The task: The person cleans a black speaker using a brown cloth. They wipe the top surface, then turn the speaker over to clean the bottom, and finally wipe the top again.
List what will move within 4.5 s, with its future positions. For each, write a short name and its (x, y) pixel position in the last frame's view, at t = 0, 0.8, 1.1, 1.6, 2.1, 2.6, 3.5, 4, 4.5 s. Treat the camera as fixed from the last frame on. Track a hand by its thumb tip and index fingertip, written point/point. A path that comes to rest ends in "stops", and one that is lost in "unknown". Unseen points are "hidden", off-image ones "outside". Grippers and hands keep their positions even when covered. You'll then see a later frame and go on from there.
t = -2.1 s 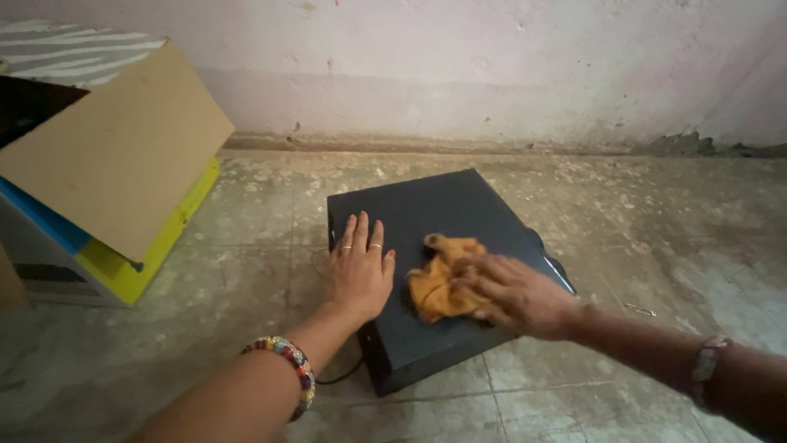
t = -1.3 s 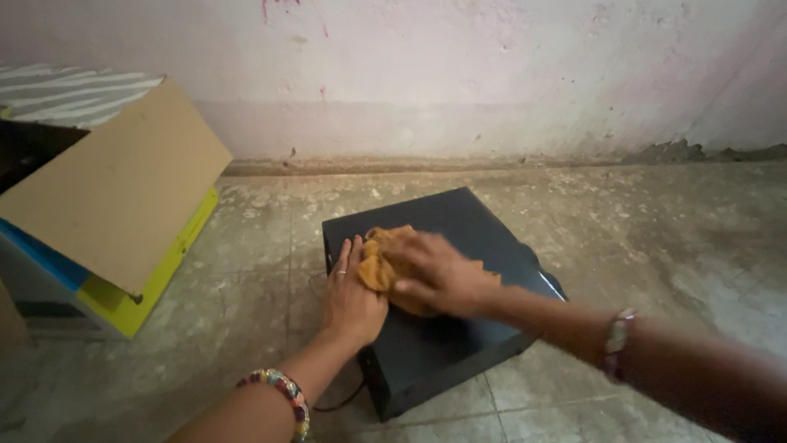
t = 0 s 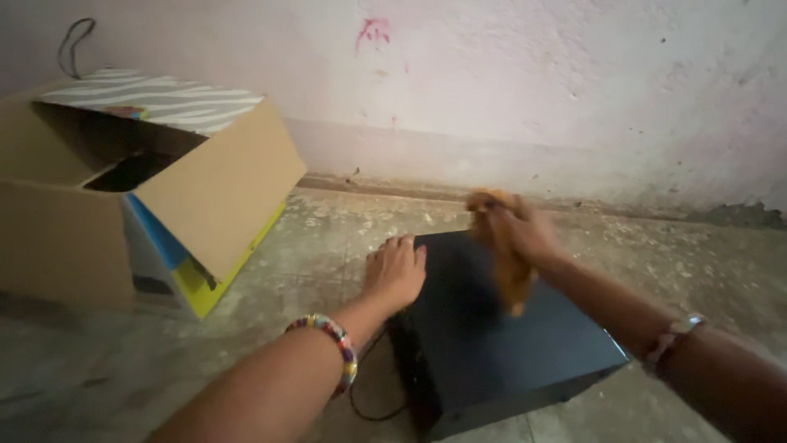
black speaker: (498, 330) (498, 330) (455, 328) (454, 325) (465, 313) (551, 308) (669, 345) (665, 338) (650, 346)
brown cloth: (507, 246) (372, 313) (366, 301) (357, 326) (365, 321) (462, 256) (641, 267) (638, 368) (685, 250)
left hand: (422, 251)/(411, 242) (392, 326)/(370, 312) (378, 306)/(372, 294) (359, 316)/(369, 311) (366, 303)/(370, 299) (475, 268)/(473, 266) (678, 280)/(677, 235) (747, 415)/(763, 392) (715, 249)/(727, 220)
right hand: (494, 209)/(489, 208) (391, 256)/(399, 233) (375, 275)/(383, 244) (376, 266)/(383, 242) (402, 244)/(406, 227) (545, 215)/(545, 199) (765, 179)/(728, 204) (727, 195)/(707, 211) (719, 201)/(705, 215)

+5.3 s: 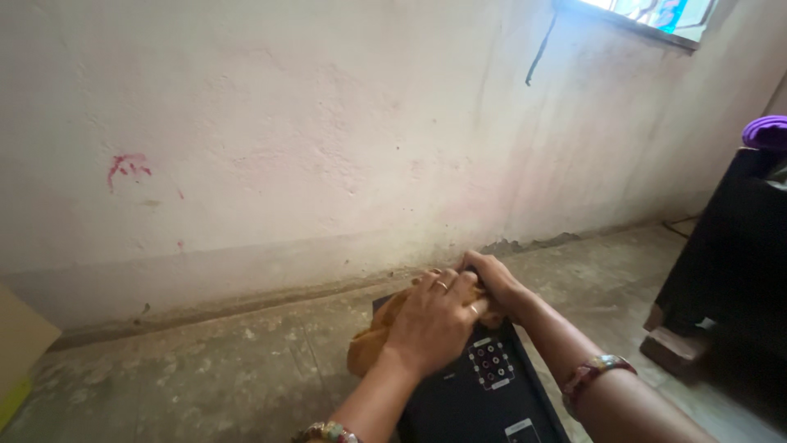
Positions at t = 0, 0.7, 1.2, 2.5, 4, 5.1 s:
black speaker: (473, 384) (457, 369) (464, 370) (458, 370) (481, 365) (439, 377)
brown cloth: (406, 322) (374, 319) (402, 300) (444, 318) (492, 420) outside
left hand: (468, 312)/(479, 302) (394, 325)/(396, 298) (415, 311)/(415, 292) (454, 326)/(470, 291) outside/(561, 424) outside
right hand: (466, 259)/(457, 278) (457, 254)/(448, 277) (466, 258)/(454, 276) (467, 256)/(456, 273) (497, 257)/(484, 275) (427, 257)/(420, 275)

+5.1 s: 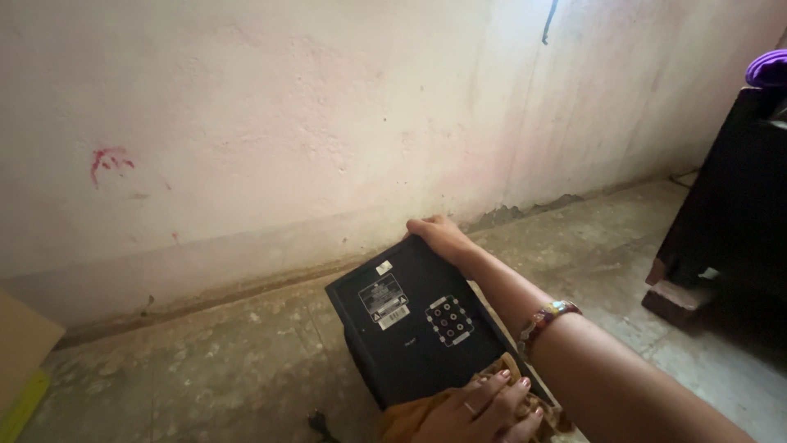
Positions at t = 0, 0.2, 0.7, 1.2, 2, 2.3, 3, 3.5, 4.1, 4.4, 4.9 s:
black speaker: (430, 342) (427, 340) (440, 340) (440, 334) (432, 333) (439, 340) (439, 338) (458, 337) (450, 338) (444, 337) (443, 342)
brown cloth: (453, 409) (443, 427) (406, 322) (463, 385) (480, 321) (497, 416) (456, 436) (366, 441) (344, 313) (412, 366) (341, 292)
left hand: (504, 433)/(524, 406) (477, 432)/(499, 412) (410, 305)/(404, 275) (454, 401)/(463, 387) (490, 353)/(475, 301) (558, 421)/(558, 387) outside/(515, 441) outside/(390, 441) (400, 284)/(392, 269) (411, 383)/(405, 343) (353, 267)/(337, 247)
right hand: (412, 225)/(407, 244) (413, 223)/(409, 243) (430, 216)/(430, 237) (435, 217)/(434, 235) (446, 209)/(444, 227) (450, 216)/(445, 236) (450, 215)/(449, 236) (476, 217)/(472, 238) (450, 215)/(447, 234) (442, 214)/(440, 234) (424, 218)/(421, 238)

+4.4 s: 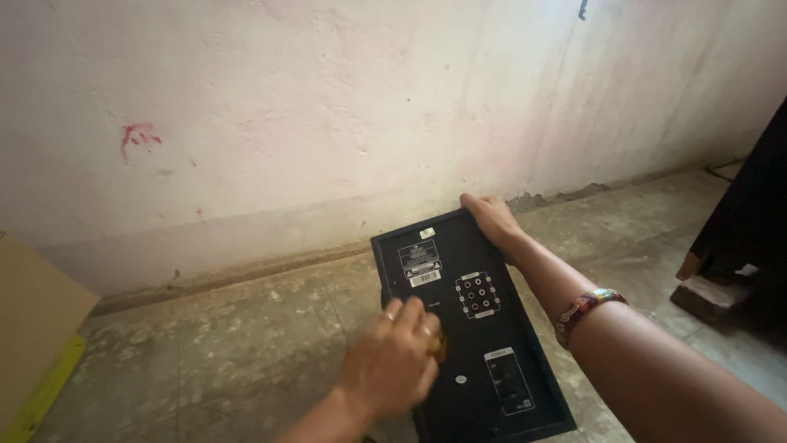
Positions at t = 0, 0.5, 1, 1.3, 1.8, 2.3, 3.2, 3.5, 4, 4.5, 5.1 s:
brown cloth: (430, 347) (363, 271) (394, 321) (405, 327) (397, 290) (417, 357) (392, 340) (376, 386) (362, 327) (374, 342) (399, 287)
left hand: (429, 364)/(425, 325) (375, 248)/(359, 227) (402, 331)/(392, 306) (412, 326)/(401, 303) (414, 272)/(391, 259) (423, 364)/(407, 340) (417, 319)/(396, 314) (415, 379)/(394, 364) (393, 294)/(366, 299) (404, 317)/(385, 307) (415, 271)/(401, 249)
right hand: (466, 200)/(462, 220) (447, 203)/(442, 223) (451, 198)/(450, 221) (473, 201)/(469, 220) (485, 201)/(482, 225) (491, 200)/(487, 223) (496, 198)/(494, 217) (484, 199)/(482, 220) (456, 199)/(454, 221) (475, 198)/(473, 219) (489, 201)/(484, 224)

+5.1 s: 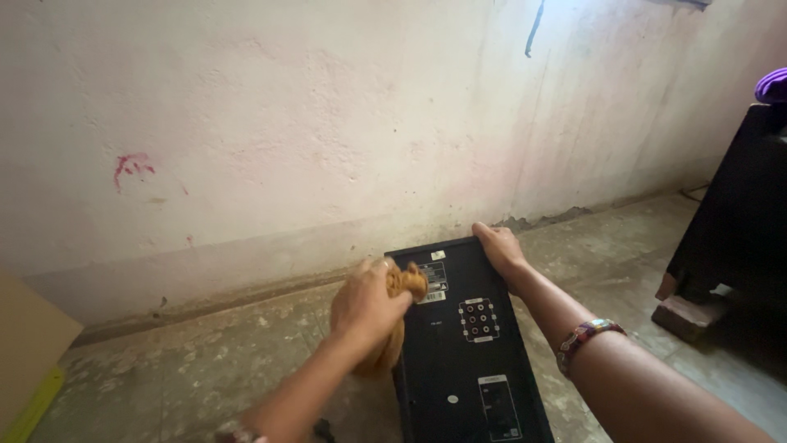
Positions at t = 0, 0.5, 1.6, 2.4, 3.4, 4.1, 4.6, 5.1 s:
brown cloth: (391, 314) (415, 329) (428, 336) (378, 364) (263, 399) (382, 378) (386, 400) (312, 415)
left hand: (406, 298)/(393, 276) (415, 341)/(415, 314) (426, 353)/(427, 321) (422, 343)/(420, 338) (304, 369)/(300, 379) (426, 345)/(409, 342) (421, 378)/(406, 361) (344, 413)/(333, 392)
right hand: (478, 228)/(474, 250) (471, 226)/(467, 247) (458, 226)/(453, 247) (458, 226)/(453, 247) (465, 225)/(461, 246) (452, 228)/(449, 247) (451, 229)/(448, 248) (460, 226)/(456, 247)

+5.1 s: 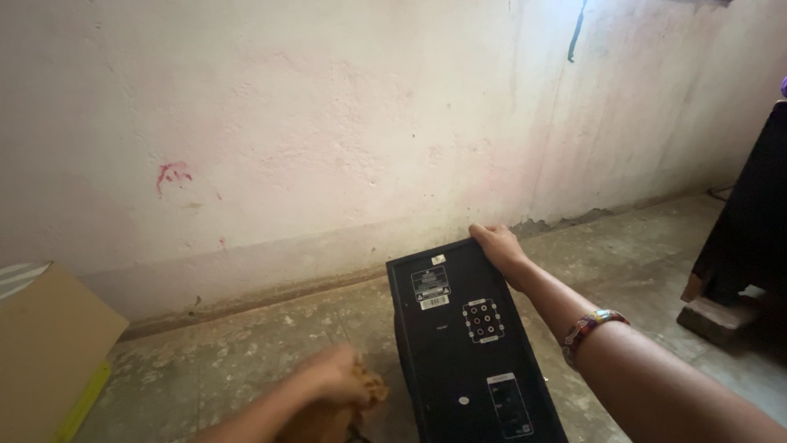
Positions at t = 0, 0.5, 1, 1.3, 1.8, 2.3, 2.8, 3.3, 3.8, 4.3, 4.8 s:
black speaker: (467, 348) (466, 350) (470, 346) (475, 348) (471, 348) (467, 347) (472, 347) (471, 347) (462, 347) (464, 342) (483, 341)
brown cloth: (334, 406) (285, 407) (282, 375) (386, 307) (409, 294) (359, 335) (391, 304) (398, 279) (400, 284) (326, 340) (409, 274)
left hand: (364, 404)/(354, 385) (314, 402)/(307, 390) (315, 327)/(312, 340) (380, 253)/(375, 260) (415, 299)/(405, 260) (359, 327)/(356, 307) (399, 259)/(394, 260) (461, 260)/(450, 239) (422, 265)/(411, 253) (337, 301)/(328, 296) (418, 252)/(409, 244)
right hand: (474, 228)/(471, 248) (473, 228)/(472, 249) (477, 226)/(475, 246) (477, 228)/(473, 247) (468, 227)/(465, 244) (470, 227)/(468, 247) (473, 228)/(469, 249) (470, 230)/(463, 247) (459, 229)/(455, 248) (469, 226)/(465, 248) (491, 227)/(484, 247)

